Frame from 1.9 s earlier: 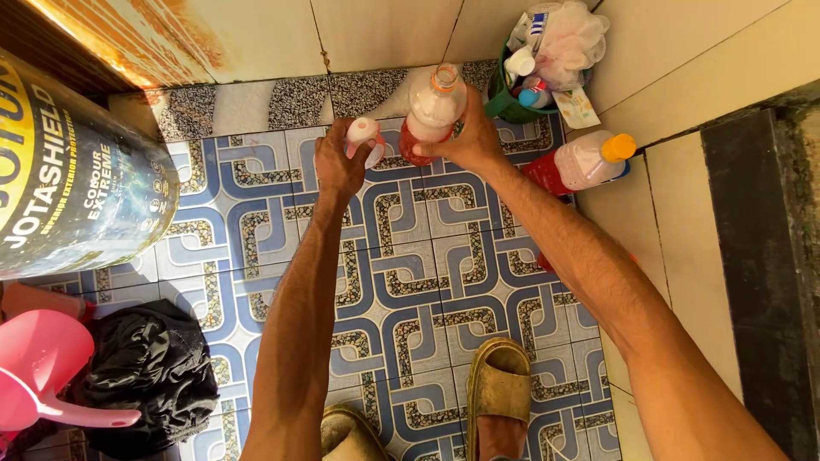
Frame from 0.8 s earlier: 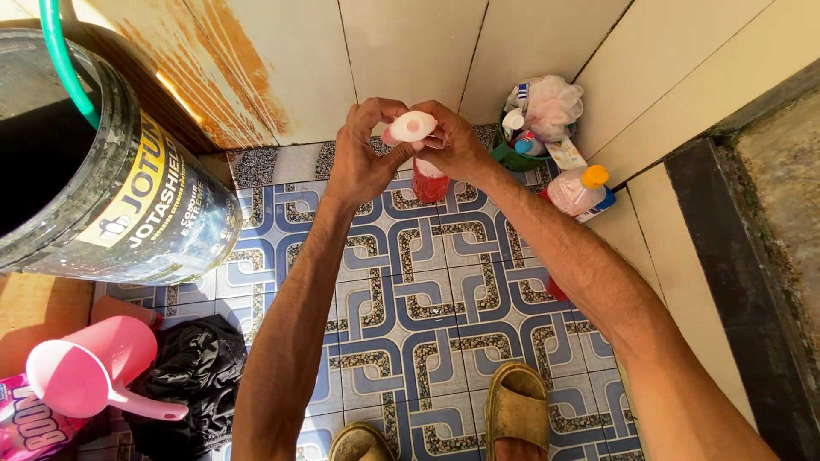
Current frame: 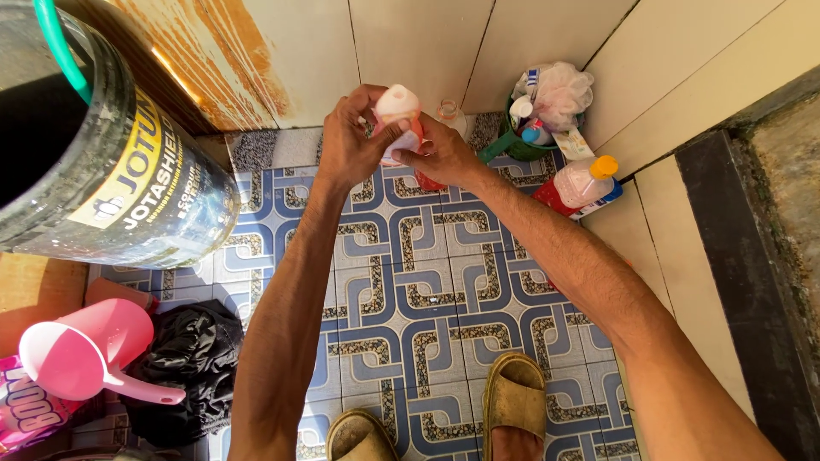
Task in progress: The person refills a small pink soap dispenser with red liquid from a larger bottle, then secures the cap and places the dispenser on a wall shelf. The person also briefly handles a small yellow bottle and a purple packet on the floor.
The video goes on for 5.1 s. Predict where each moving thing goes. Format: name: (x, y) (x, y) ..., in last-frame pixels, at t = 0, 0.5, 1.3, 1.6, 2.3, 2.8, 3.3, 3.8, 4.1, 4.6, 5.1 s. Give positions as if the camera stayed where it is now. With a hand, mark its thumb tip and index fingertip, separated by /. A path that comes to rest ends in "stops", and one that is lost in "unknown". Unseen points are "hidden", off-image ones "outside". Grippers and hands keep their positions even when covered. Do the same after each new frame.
small pink soap bottle: (398, 124) (395, 171) (398, 179) stops
large uncapped bottle of red liquid: (441, 143) (441, 143) (450, 138) (435, 161) (438, 173) (427, 176) (433, 181) (426, 173) stops
left hand: (412, 122)/(395, 100) (405, 170)/(391, 159) (399, 180)/(386, 160) (397, 160)/(384, 146) (392, 158)/(385, 142) (393, 157)/(384, 142) (390, 170)/(386, 158) (391, 169)/(391, 161) (389, 170)/(391, 162) (384, 178)/(393, 163) (387, 180)/(395, 164)
right hand: (397, 152)/(400, 126) (440, 191)/(468, 144) (446, 168)/(462, 139) (438, 187)/(447, 158) (426, 184)/(439, 153) (425, 178)/(431, 154) (433, 202)/(445, 168) (434, 201)/(450, 168) stops

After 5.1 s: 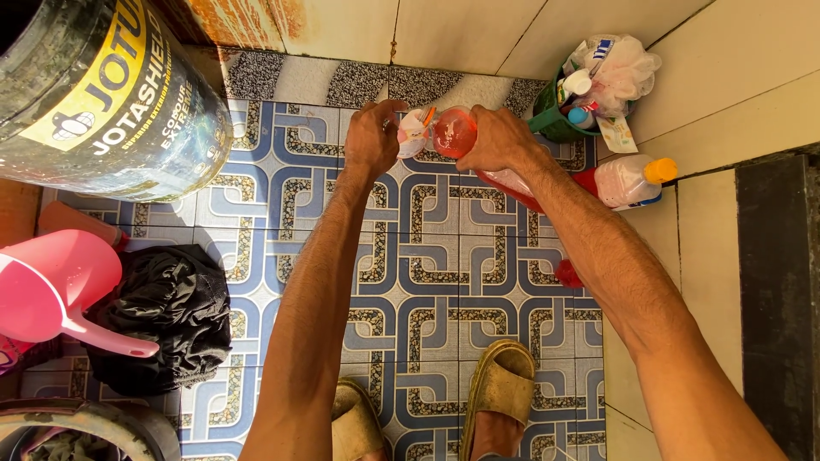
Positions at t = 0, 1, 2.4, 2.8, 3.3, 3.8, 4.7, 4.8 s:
left hand: (393, 123)/(407, 107) (394, 123)/(407, 107) (398, 125)/(406, 109) (400, 126)/(407, 111) (398, 128)/(405, 114) (408, 138)/(406, 113) (395, 142)/(401, 115) (395, 141)/(402, 114)

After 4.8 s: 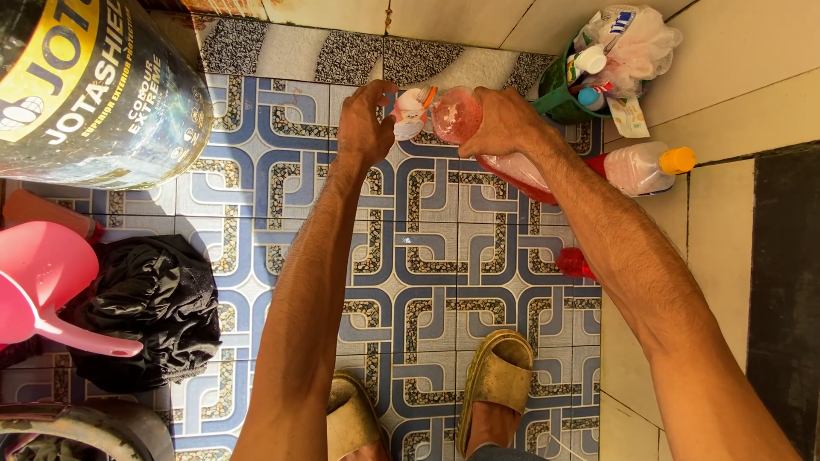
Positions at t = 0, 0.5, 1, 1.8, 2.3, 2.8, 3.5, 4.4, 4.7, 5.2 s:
left hand: (388, 120)/(395, 91) (388, 118)/(395, 90) (390, 114)/(395, 89) (387, 108)/(392, 86) (384, 105)/(391, 83) (388, 103)/(395, 83) (387, 102)/(394, 82) (380, 96)/(386, 78) (388, 97)/(390, 81) (388, 97)/(391, 80)
right hand: (460, 156)/(477, 94) (460, 157)/(478, 92) (459, 156)/(478, 87) (464, 144)/(482, 111) (465, 156)/(479, 117) (462, 155)/(477, 98) (463, 153)/(480, 91) (464, 151)/(477, 118) (462, 156)/(478, 106) (461, 157)/(478, 96)

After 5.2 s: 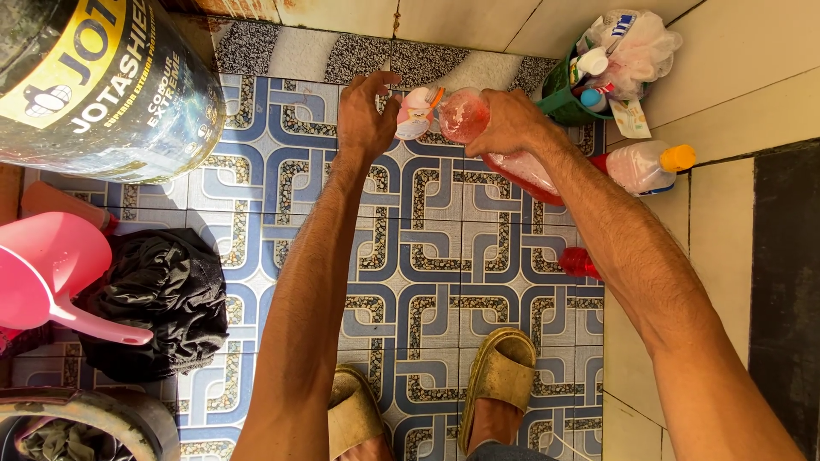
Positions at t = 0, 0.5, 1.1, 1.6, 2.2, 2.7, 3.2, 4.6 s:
large uncapped bottle of red liquid: (498, 142) (499, 143) (500, 140) (501, 100) (498, 97) (513, 4) stops
left hand: (395, 96)/(398, 79) (395, 97)/(399, 81) (395, 95)/(399, 80) (393, 97)/(399, 81) (392, 90)/(396, 75) outside outside outside
right hand: (467, 156)/(484, 96) (467, 156)/(485, 95) (469, 145)/(481, 113) (479, 109)/(513, 74) (477, 132)/(513, 90) outside outside outside

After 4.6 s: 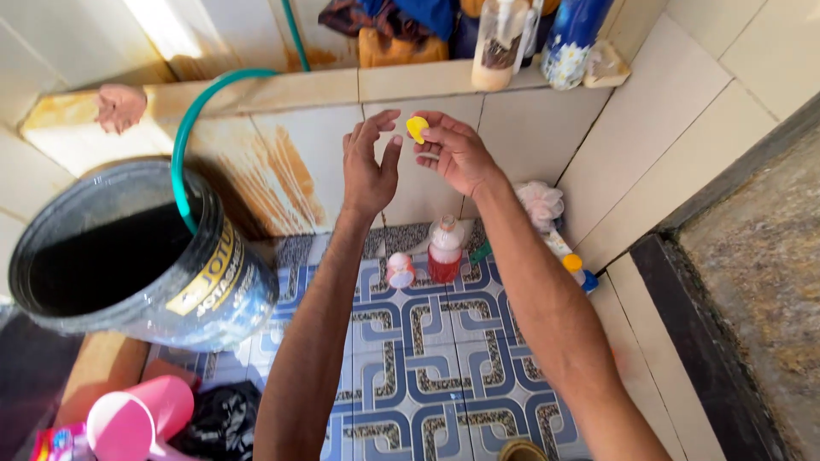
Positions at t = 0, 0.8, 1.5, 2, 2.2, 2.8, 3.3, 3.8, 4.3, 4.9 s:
small pink soap bottle: (400, 270) (411, 301) (413, 302) (413, 304) (414, 303) (414, 304) (413, 302) (416, 294) (411, 297) (392, 277)
small yellow cap: (416, 128) (414, 285) (411, 292) (413, 293) (413, 293) (415, 290) (413, 292) (415, 290) (406, 280) (389, 234)
left hand: (399, 136)/(400, 112) (403, 293)/(399, 272) (415, 301)/(412, 289) (414, 302)/(411, 291) (414, 300)/(412, 290) (415, 306)/(411, 288) (413, 293)/(414, 287) (415, 290)/(415, 284) (419, 300)/(409, 298) (401, 264)/(394, 255)
right hand: (421, 133)/(414, 115) (414, 290)/(410, 278) (414, 295)/(408, 289) (417, 292)/(407, 283) (421, 296)/(413, 292) (409, 298)/(429, 295) (420, 291)/(418, 293) (422, 293)/(418, 288) (413, 287)/(409, 273) (394, 255)/(382, 224)

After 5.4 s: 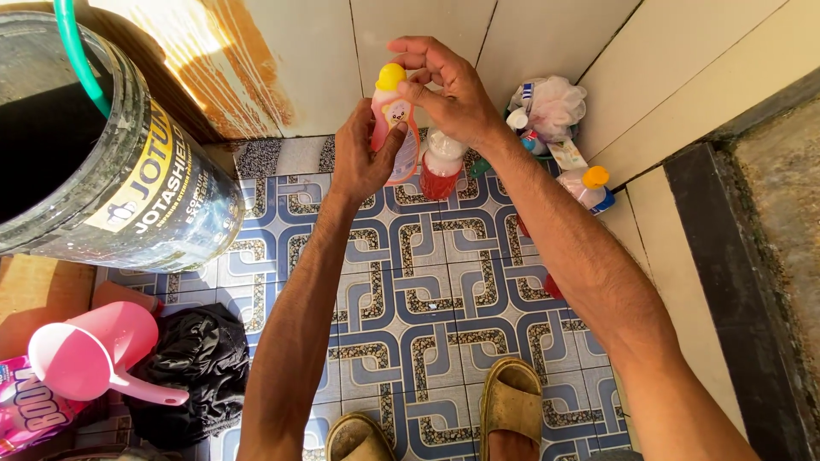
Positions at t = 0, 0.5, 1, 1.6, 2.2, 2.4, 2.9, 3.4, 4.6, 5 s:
small pink soap bottle: (395, 133) (390, 185) (398, 189) (404, 180) (405, 203) (407, 211) (388, 175) (392, 136) outside outside
small yellow cap: (391, 77) (389, 170) (399, 179) (402, 169) (404, 191) (405, 184) (370, 131) (374, 65) outside outside
left hand: (402, 123)/(389, 121) (396, 190)/(387, 180) (403, 200)/(396, 180) (400, 166)/(406, 165) (406, 201)/(400, 189) (408, 202)/(401, 195) (385, 160)/(376, 164) (406, 127)/(373, 103) outside outside
right hand: (401, 86)/(389, 50) (389, 163)/(387, 157) (400, 172)/(396, 166) (400, 166)/(398, 161) (414, 201)/(409, 191) (414, 201)/(411, 194) (379, 207)/(387, 154) (383, 175)/(371, 135) outside outside

